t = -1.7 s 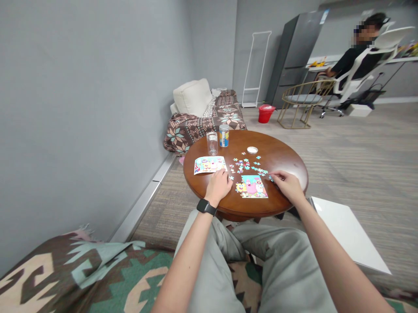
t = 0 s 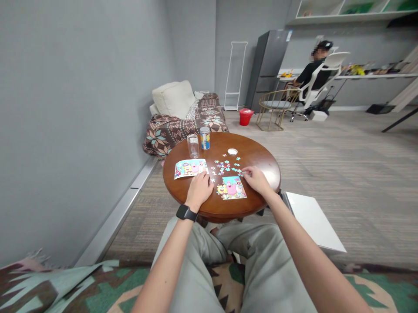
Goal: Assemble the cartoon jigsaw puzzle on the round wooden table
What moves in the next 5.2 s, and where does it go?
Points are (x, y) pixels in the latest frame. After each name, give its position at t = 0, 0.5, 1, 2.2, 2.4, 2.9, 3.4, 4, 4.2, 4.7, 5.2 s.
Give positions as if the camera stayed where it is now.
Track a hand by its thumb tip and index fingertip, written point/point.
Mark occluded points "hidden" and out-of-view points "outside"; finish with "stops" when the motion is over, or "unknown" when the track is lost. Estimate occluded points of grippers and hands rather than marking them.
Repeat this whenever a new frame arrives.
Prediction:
small turquoise jigsaw piece: (242, 173) hidden hidden hidden hidden hidden hidden hidden hidden hidden (250, 177)
small colorful jigsaw piece: hidden hidden (219, 168) (223, 177) (225, 173) (227, 177) (225, 181) (226, 181) (226, 180) hidden hidden
left hand: (210, 181)/(211, 178) (210, 181)/(211, 178) (211, 181)/(214, 178) (228, 203)/(228, 194) (226, 200)/(226, 192) (225, 197)/(223, 194) (224, 197)/(224, 194) (224, 197)/(223, 195) (225, 197)/(223, 195) (224, 196)/(223, 192) (220, 188)/(220, 189)
right hand: (243, 173)/(239, 172) (222, 174)/(221, 173) (223, 177)/(219, 176) (225, 179)/(222, 178) (224, 175)/(223, 176) (227, 177)/(226, 177) (227, 180)/(224, 181) (226, 181)/(224, 181) (226, 181)/(224, 181) (232, 174)/(229, 174) (254, 169)/(251, 165)

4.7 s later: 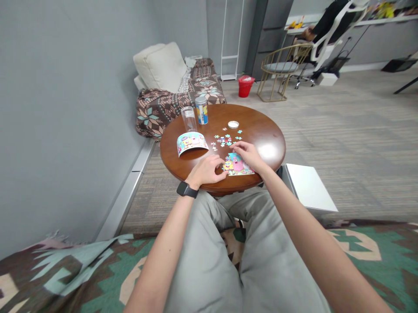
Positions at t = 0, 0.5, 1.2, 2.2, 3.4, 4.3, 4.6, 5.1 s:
left hand: (226, 171)/(224, 167) (221, 163)/(221, 165) (224, 170)/(220, 167) (224, 169)/(220, 167) (223, 168)/(219, 168) (223, 168)/(219, 167) (224, 169)/(219, 167) (227, 172)/(224, 163)
right hand: (233, 148)/(229, 149) (256, 141)/(254, 137) (254, 153)/(248, 149) (254, 151)/(249, 149) (252, 147)/(251, 145) stops

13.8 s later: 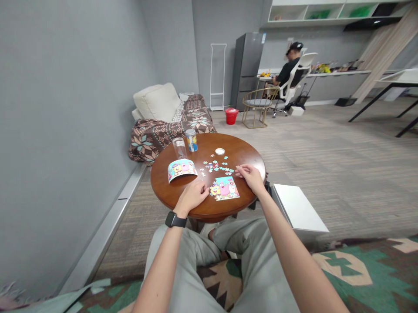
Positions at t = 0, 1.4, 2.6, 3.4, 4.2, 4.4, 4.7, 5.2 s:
left hand: (207, 189)/(203, 194) (213, 194)/(210, 191) stops
right hand: (237, 167)/(238, 169) (240, 165)/(237, 172) (240, 164)/(237, 173) (235, 170)/(241, 172) (239, 172)/(237, 166) (240, 174)/(237, 169) (241, 178)/(233, 172) (241, 177)/(235, 172)

